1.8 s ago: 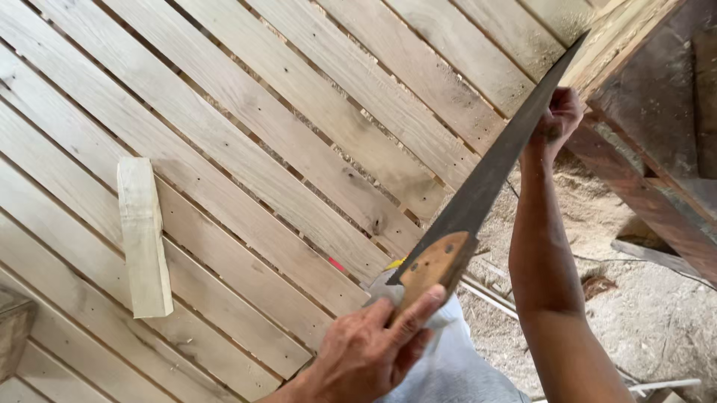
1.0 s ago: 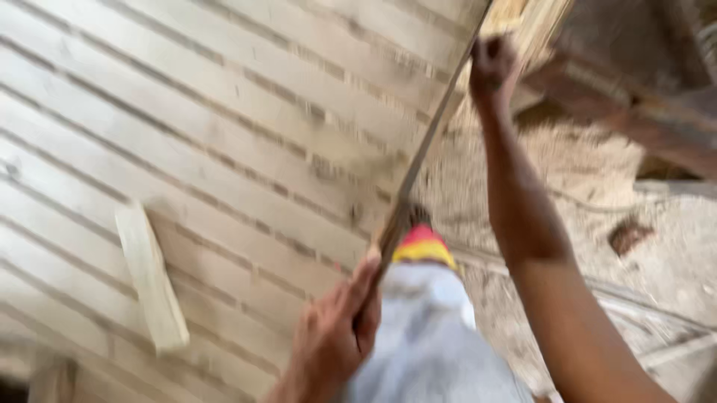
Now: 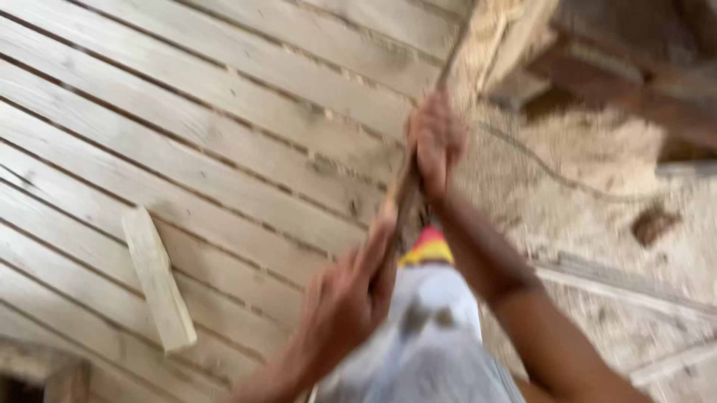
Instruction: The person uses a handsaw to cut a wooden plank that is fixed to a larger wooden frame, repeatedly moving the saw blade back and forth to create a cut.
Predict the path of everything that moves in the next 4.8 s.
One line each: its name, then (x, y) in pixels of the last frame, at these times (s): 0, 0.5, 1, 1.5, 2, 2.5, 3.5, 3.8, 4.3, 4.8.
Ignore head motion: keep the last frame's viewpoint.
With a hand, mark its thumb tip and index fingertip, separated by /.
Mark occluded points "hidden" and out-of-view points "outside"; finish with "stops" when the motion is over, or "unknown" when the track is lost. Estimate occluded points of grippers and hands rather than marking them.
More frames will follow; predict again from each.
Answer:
handsaw with wooden handle: (412, 168) (421, 147) (419, 128) (399, 187) (410, 160) (391, 169) (401, 127) (390, 142) (380, 123) (375, 190)
left hand: (392, 259)/(382, 213) (452, 259)/(437, 209) (420, 247)/(402, 200) (388, 270)/(364, 220) (398, 276)/(381, 212) (379, 269)/(367, 218) (378, 221)/(366, 162) (377, 234)/(367, 170) (370, 208)/(364, 150) (361, 272)/(347, 209)
right hand: (405, 164)/(400, 171) (507, 130)/(486, 108) (458, 44)/(456, 44) (397, 162)/(398, 183) (407, 121)/(409, 138) (392, 131)/(396, 144) (399, 83)/(400, 100) (396, 106)/(394, 127) (387, 87)/(388, 101) (471, 86)/(453, 83)

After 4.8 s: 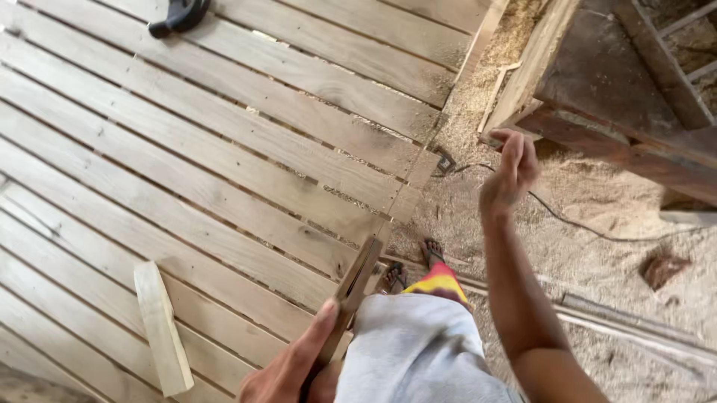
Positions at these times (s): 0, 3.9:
handsaw with wooden handle: (375, 246) (389, 81)
left hand: (351, 326)/(344, 265) (366, 24)/outside
right hand: (491, 135)/(473, 129) outside/(436, 13)

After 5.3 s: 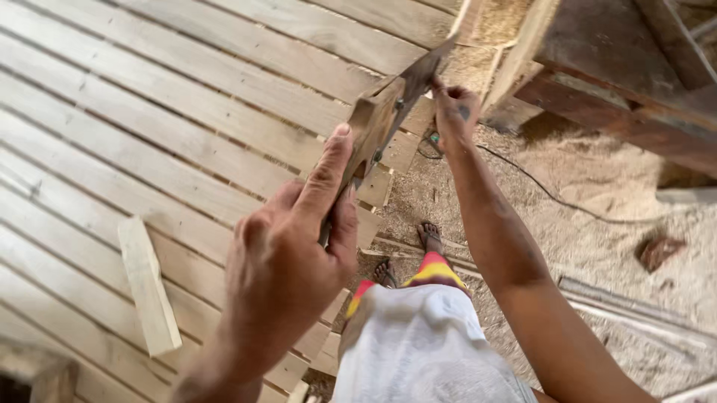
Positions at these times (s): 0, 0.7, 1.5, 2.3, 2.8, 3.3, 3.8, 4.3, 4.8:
handsaw with wooden handle: (398, 106) (414, 77) (345, 180) (373, 148) (342, 224) (352, 216) (387, 157) (387, 159) (387, 178)
left hand: (324, 218)/(310, 143) (331, 219)/(326, 150) (331, 273)/(303, 203) (347, 246)/(333, 190) (319, 313)/(300, 262) (335, 287)/(319, 239) (360, 250)/(347, 201) (383, 243)/(362, 182) (364, 264)/(356, 229)
right hand: (435, 77)/(437, 99) (447, 76)/(434, 94) (426, 77)/(417, 97) (444, 64)/(440, 102) (446, 68)/(443, 105) (443, 68)/(437, 104) (441, 81)/(440, 89) (448, 71)/(442, 104) (447, 81)/(444, 111)

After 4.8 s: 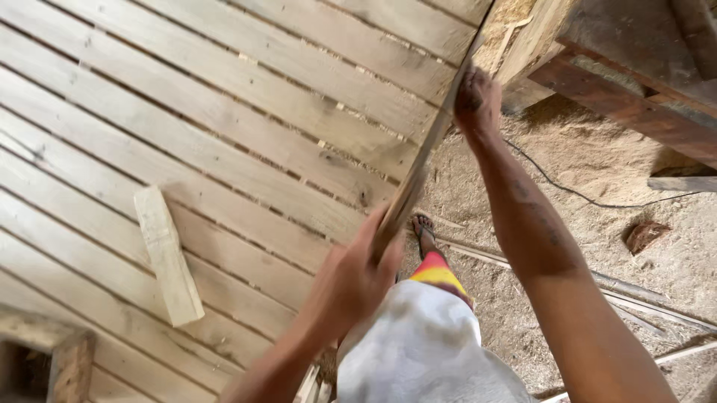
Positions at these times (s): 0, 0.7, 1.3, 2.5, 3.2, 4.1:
handsaw with wooden handle: (426, 157) (407, 197) (434, 140) (428, 141) (377, 227) (392, 204)
left hand: (398, 246)/(387, 209) (371, 303)/(360, 254) (402, 218)/(392, 188) (392, 218)/(394, 196) (347, 303)/(348, 257) (362, 269)/(361, 230)
right hand: (473, 56)/(464, 89) (477, 66)/(464, 97) (479, 66)/(465, 96) (472, 54)/(468, 71) (473, 44)/(465, 73) (473, 49)/(459, 80)

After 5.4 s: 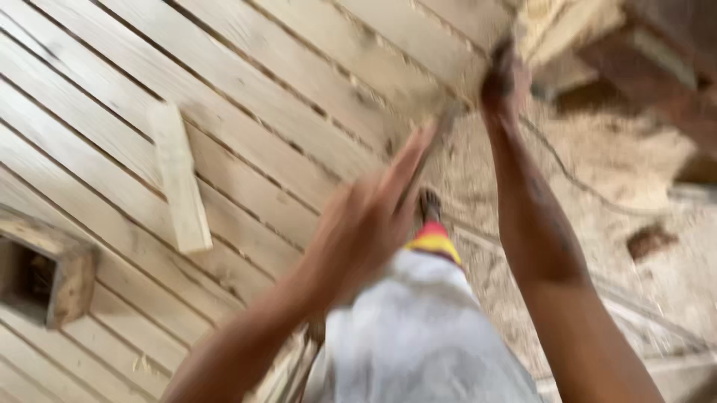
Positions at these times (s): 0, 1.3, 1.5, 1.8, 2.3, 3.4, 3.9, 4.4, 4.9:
handsaw with wooden handle: (443, 129) (419, 148) (439, 109) (412, 181) (414, 145) (422, 132) (388, 184) (390, 159) (429, 124)
left hand: (403, 212)/(409, 145) (376, 235)/(382, 167) (410, 185)/(410, 125) (372, 259)/(381, 203) (387, 220)/(388, 157) (390, 215)/(390, 144) (365, 246)/(365, 178) (355, 238)/(357, 177) (406, 187)/(413, 130)
right hand: (501, 45)/(481, 75) (506, 25)/(483, 62) (504, 24)/(482, 61) (501, 20)/(484, 57) (506, 37)/(486, 63) (500, 30)/(481, 68) (496, 37)/(477, 73) (485, 34)/(473, 72) (492, 33)/(472, 62)

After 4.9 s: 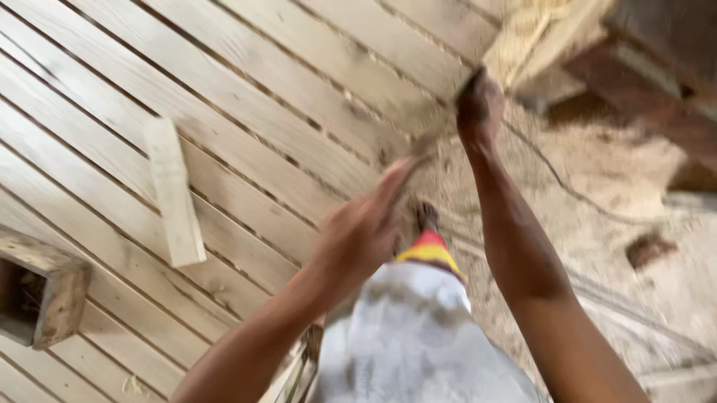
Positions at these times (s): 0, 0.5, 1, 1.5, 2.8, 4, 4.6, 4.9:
handsaw with wooden handle: (426, 148) (431, 157) (410, 187) (391, 225) (410, 208) (412, 191) (466, 119) (406, 206)
left hand: (405, 207)/(410, 154) (376, 245)/(380, 201) (374, 288)/(364, 234) (352, 322)/(348, 269) (366, 293)/(366, 251) (382, 278)/(379, 233) (436, 191)/(435, 142) (392, 268)/(389, 225)
right hand: (485, 64)/(468, 91) (496, 67)/(482, 90) (494, 67)/(475, 92) (484, 67)/(469, 93) (492, 72)/(489, 84) (488, 52)/(476, 76) (501, 50)/(484, 70) (498, 90)/(492, 98)

